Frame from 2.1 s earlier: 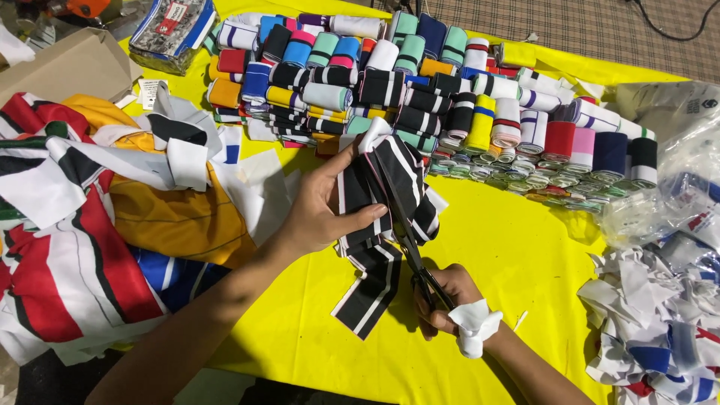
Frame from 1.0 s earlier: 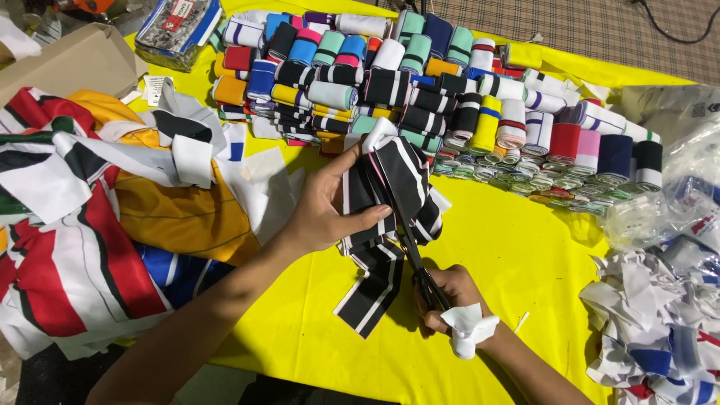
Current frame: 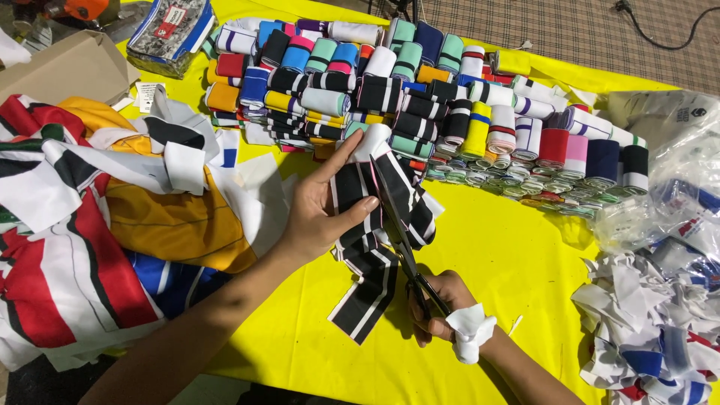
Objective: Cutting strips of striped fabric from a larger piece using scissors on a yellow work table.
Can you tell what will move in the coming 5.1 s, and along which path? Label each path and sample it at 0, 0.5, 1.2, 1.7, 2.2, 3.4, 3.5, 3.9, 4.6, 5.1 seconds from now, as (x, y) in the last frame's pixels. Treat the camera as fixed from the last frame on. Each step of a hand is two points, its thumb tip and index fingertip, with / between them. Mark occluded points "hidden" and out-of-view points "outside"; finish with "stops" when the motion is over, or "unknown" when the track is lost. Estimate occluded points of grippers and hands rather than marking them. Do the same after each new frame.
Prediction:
left hand: (372, 202)/(359, 134) (379, 207)/(359, 138) (382, 210)/(353, 141) (383, 210)/(354, 139) (384, 211)/(354, 137) (380, 205)/(355, 143) (380, 206)/(355, 144) (381, 205)/(355, 144) (381, 207)/(352, 147) (383, 210)/(354, 148)
right hand: (427, 326)/(420, 320) (426, 321)/(421, 320) (424, 323)/(420, 321) (421, 325)/(416, 321) (415, 324)/(415, 320) (421, 327)/(418, 320) (421, 324)/(418, 320) (420, 327)/(413, 319) (415, 324)/(416, 320) (402, 313)/(418, 321)

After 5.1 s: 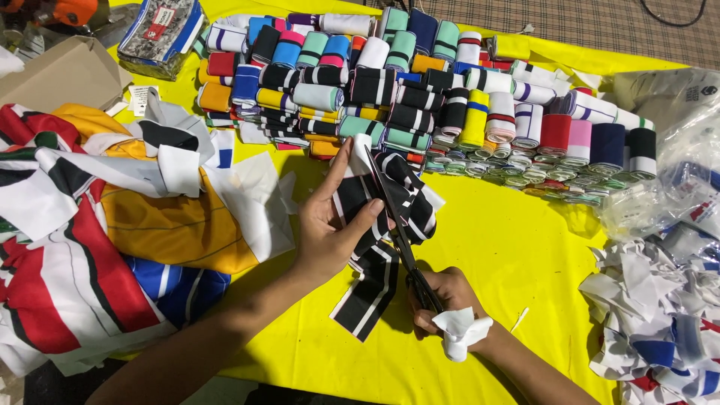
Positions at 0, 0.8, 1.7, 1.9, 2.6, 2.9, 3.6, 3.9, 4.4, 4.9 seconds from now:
left hand: (378, 206)/(346, 144) (380, 207)/(350, 146) (383, 213)/(356, 151) (384, 213)/(355, 150) (362, 190)/(353, 152) (365, 190)/(349, 144) (368, 198)/(350, 140) (373, 203)/(348, 137) (368, 195)/(351, 148) (371, 193)/(352, 157)
right hand: (402, 310)/(419, 317) (404, 310)/(423, 313) (403, 308)/(422, 314) (407, 308)/(422, 314) (420, 322)/(418, 315) (420, 323)/(418, 316) (423, 327)/(418, 317) (426, 325)/(417, 319) (424, 320)/(414, 316) (421, 318)/(414, 314)

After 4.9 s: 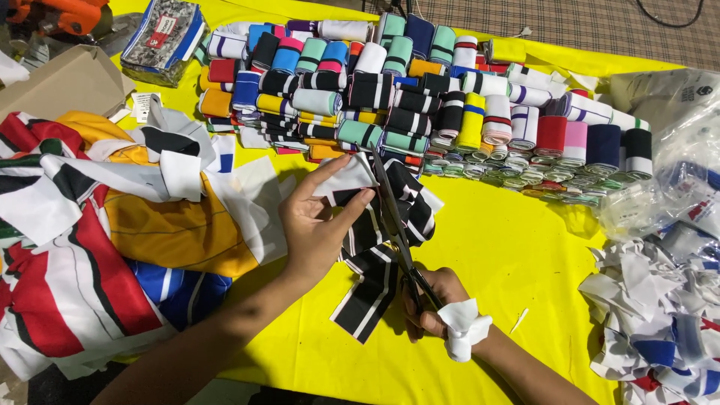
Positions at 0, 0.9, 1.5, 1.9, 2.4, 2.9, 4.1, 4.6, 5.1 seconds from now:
left hand: (370, 196)/(351, 160) (377, 206)/(351, 173) (367, 195)/(355, 170) (374, 202)/(354, 166) (378, 207)/(356, 172) (378, 207)/(356, 173) (373, 204)/(347, 164) stops
right hand: (420, 319)/(413, 316) (420, 316)/(410, 312) (420, 316)/(412, 313) (420, 318)/(410, 313) (419, 315)/(412, 314) (415, 312)/(412, 316) (414, 319)/(410, 319) (413, 317)/(412, 319) (394, 309)/(420, 321)

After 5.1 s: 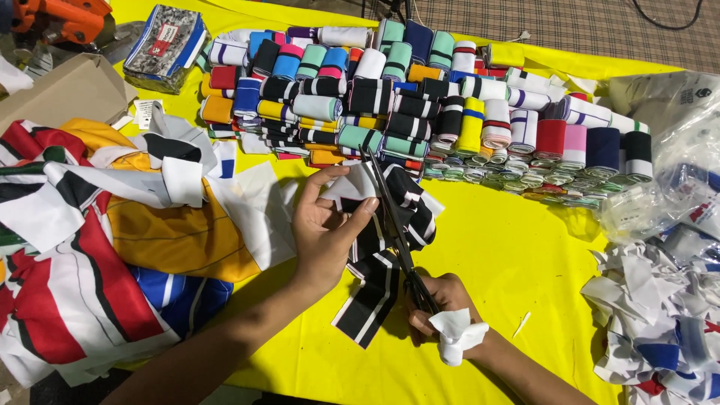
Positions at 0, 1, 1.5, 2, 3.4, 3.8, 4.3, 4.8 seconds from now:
left hand: (373, 209)/(346, 172) (360, 207)/(360, 159) (359, 218)/(370, 163) (365, 224)/(377, 162) (362, 227)/(376, 156) stops
right hand: (395, 313)/(421, 325) (426, 322)/(444, 319) (443, 325)/(441, 321) (440, 324)/(438, 320) (434, 323)/(439, 321) (435, 323)/(441, 322) (432, 325)/(440, 322) (430, 325)/(441, 322)

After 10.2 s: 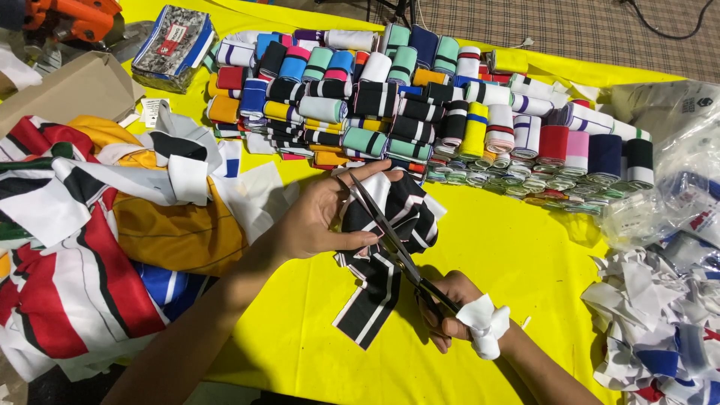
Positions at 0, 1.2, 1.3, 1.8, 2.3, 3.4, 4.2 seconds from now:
left hand: (376, 241)/(387, 163) (379, 240)/(389, 164) (380, 238)/(388, 163) (380, 239)/(387, 162) (379, 245)/(389, 165) (381, 248)/(389, 167) (385, 253)/(396, 170)
right hand: (443, 328)/(439, 324) (430, 324)/(437, 326) (421, 321)/(438, 322) (437, 326)/(437, 325) (444, 332)/(439, 327) (437, 330)/(439, 326) (434, 329)/(438, 326)

